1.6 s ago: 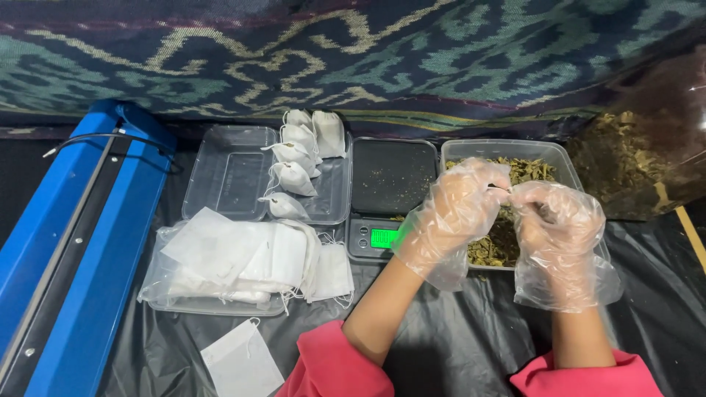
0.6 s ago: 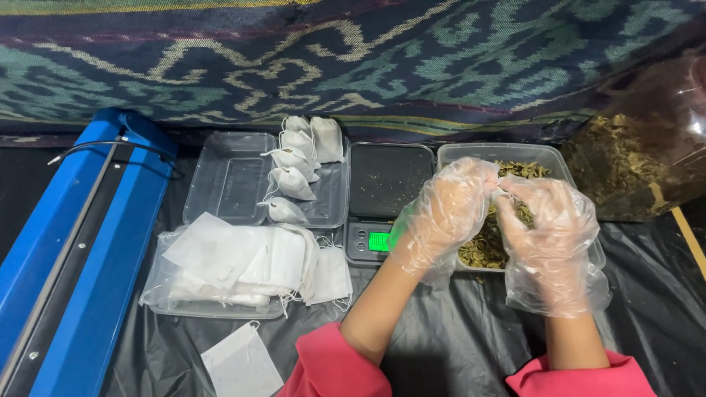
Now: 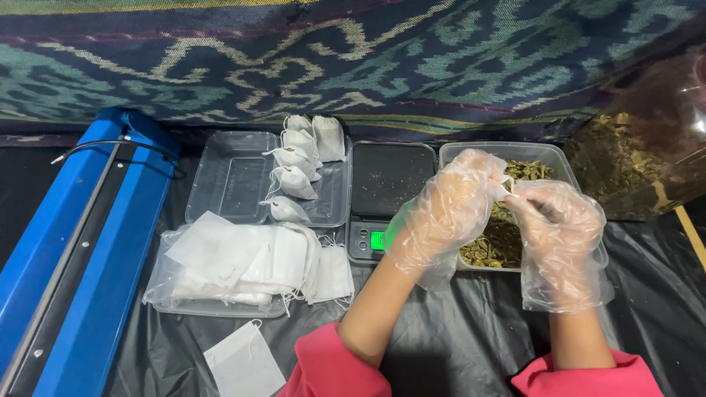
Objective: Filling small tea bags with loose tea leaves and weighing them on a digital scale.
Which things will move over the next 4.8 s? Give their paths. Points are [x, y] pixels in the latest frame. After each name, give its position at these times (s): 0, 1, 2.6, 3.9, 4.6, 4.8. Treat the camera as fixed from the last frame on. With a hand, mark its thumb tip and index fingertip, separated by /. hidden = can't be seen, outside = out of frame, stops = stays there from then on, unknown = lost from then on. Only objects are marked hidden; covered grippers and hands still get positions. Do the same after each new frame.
white drawstring tea bag: [502, 187] [412, 137] [400, 172] [447, 172] [485, 199] [481, 203]
left hand: [488, 190]/[506, 196] [405, 151]/[401, 143] [387, 174]/[385, 180] [434, 159]/[438, 159] [475, 180]/[476, 197] [465, 192]/[469, 195]
right hand: [509, 197]/[518, 197] [495, 198]/[504, 195] [482, 204]/[490, 199] [488, 205]/[503, 185] [495, 203]/[501, 188] [493, 205]/[485, 191]

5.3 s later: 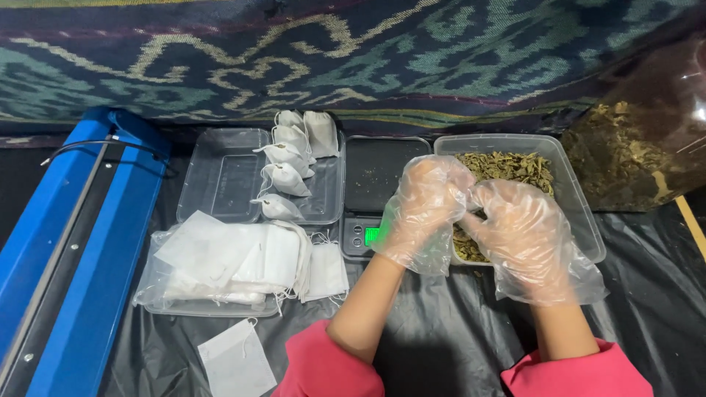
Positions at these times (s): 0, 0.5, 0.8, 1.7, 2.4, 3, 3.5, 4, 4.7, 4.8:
white drawstring tea bag: [472, 204] [477, 205] [487, 206] [490, 215] [520, 196] [513, 176] [520, 169] [524, 167] [526, 173] [520, 176]
left hand: [463, 173]/[469, 187] [481, 171]/[478, 166] [484, 189]/[488, 181] [493, 195]/[489, 177] [494, 214]/[499, 179] [522, 201]/[501, 171] [513, 193]/[503, 163] [495, 182]/[493, 187] [520, 197]/[507, 179] [527, 191]/[515, 162]
right hand: [461, 206]/[480, 206] [479, 201]/[486, 197] [498, 191]/[490, 195] [503, 187]/[505, 198] [545, 178]/[548, 190] [539, 184]/[532, 195] [551, 181]/[548, 194] [550, 180]/[554, 183] [553, 178]/[562, 180] [548, 181]/[555, 187]

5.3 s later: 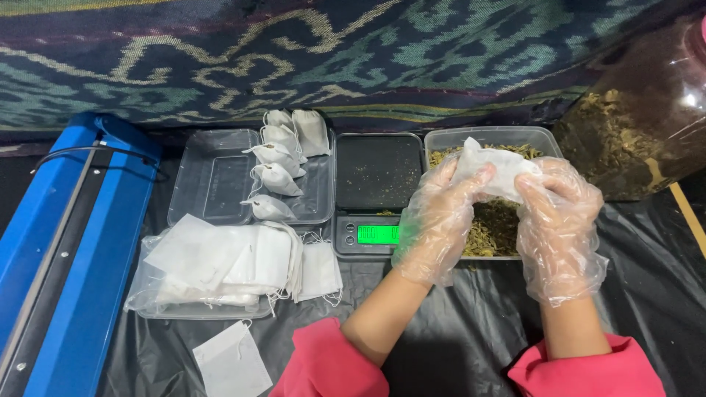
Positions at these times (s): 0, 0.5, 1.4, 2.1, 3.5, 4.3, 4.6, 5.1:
white drawstring tea bag: [493, 172] [484, 176] [501, 172] [480, 156] [506, 188] [507, 185] [494, 167] [494, 169]
left hand: [491, 168]/[495, 156] [470, 168]/[474, 158] [520, 197]/[504, 171] [496, 171]/[479, 153] [498, 202]/[493, 170] [506, 203]/[502, 169] [503, 187]/[483, 148] [500, 190]/[483, 153]
right hand: [520, 181]/[523, 190] [508, 181]/[512, 188] [570, 184]/[559, 164] [487, 218]/[485, 205] [530, 173]/[545, 162] [542, 169]/[542, 165] [523, 201]/[507, 197] [511, 214]/[507, 224]

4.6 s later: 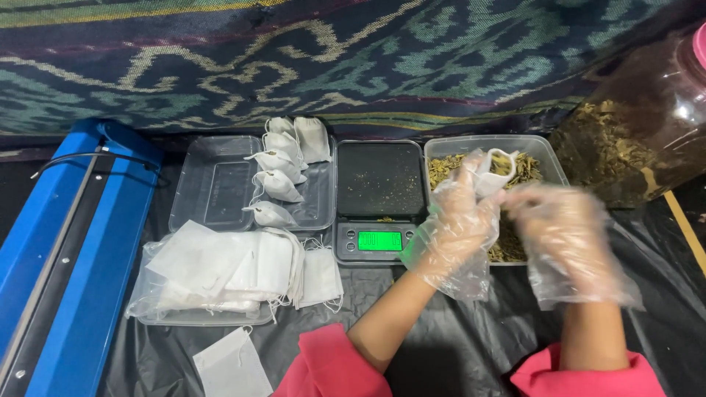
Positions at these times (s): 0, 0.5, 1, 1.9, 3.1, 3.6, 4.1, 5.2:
white drawstring tea bag: [493, 173] [493, 175] [509, 196] [506, 190] [506, 192] [504, 194] [504, 194] [491, 187]
left hand: [501, 194]/[482, 155] [499, 196]/[482, 160] [508, 218]/[503, 182] [510, 211]/[503, 179] [515, 213]/[504, 176] [514, 213]/[507, 178] [522, 208]/[513, 175] [489, 198]/[512, 169]
right hand: [522, 207]/[506, 203] [510, 220]/[505, 229] [539, 186]/[549, 169] [536, 193]/[519, 181] [547, 197]/[528, 186] [542, 208]/[521, 197] [530, 204]/[516, 187] [510, 185]/[510, 194]

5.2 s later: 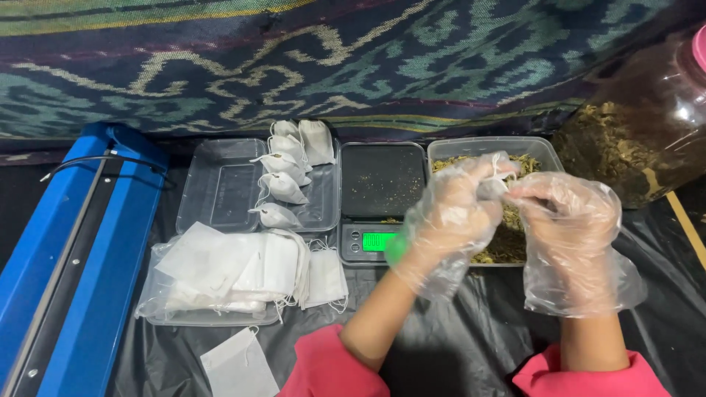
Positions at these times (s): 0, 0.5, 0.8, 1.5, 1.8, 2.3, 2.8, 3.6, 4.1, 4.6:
white drawstring tea bag: [493, 187] [408, 164] [392, 168] [389, 175] stops
left hand: [491, 198]/[514, 170] [405, 167]/[409, 157] [377, 159]/[377, 178] [379, 181]/[367, 188] [366, 172]/[361, 184] [363, 183]/[357, 189] [358, 182]/[352, 191] [363, 181]/[358, 192] [360, 176]/[351, 188] [377, 176]/[375, 186]
right hand: [512, 185]/[512, 195] [424, 171]/[418, 167] [405, 179]/[399, 180] [398, 199]/[399, 195] [395, 206]/[400, 209] [411, 193]/[417, 186] [438, 181]/[441, 178] [430, 183]/[432, 181] [409, 197]/[412, 189] [405, 183]/[416, 190]

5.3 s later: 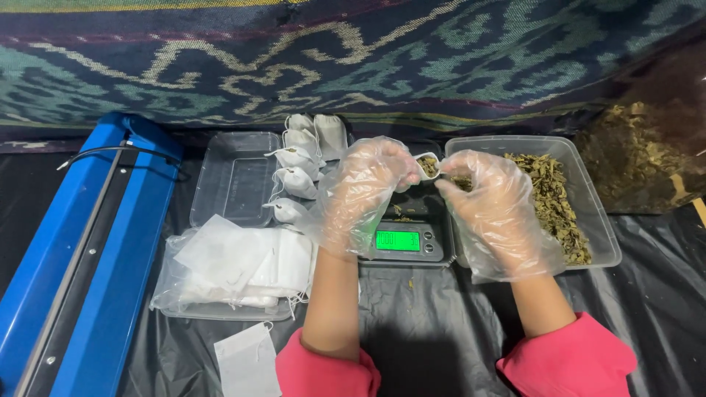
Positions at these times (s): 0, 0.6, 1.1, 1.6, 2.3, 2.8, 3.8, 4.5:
white drawstring tea bag: [427, 168] [423, 183] [375, 135] [388, 150] [469, 171] [505, 176] [488, 194] [491, 194]
left hand: [415, 163]/[422, 166] [420, 165]/[425, 160] [359, 121]/[362, 120] [371, 130]/[375, 133] [449, 149]/[458, 173] [506, 163]/[493, 188] [466, 179]/[470, 190] [466, 176]/[468, 189]
right hand: [444, 178]/[446, 170] [452, 170]/[452, 167] [398, 213]/[391, 201] [395, 210]/[396, 206] [497, 163]/[502, 152] [520, 166]/[524, 162] [520, 215]/[518, 220] [523, 233]/[533, 230]

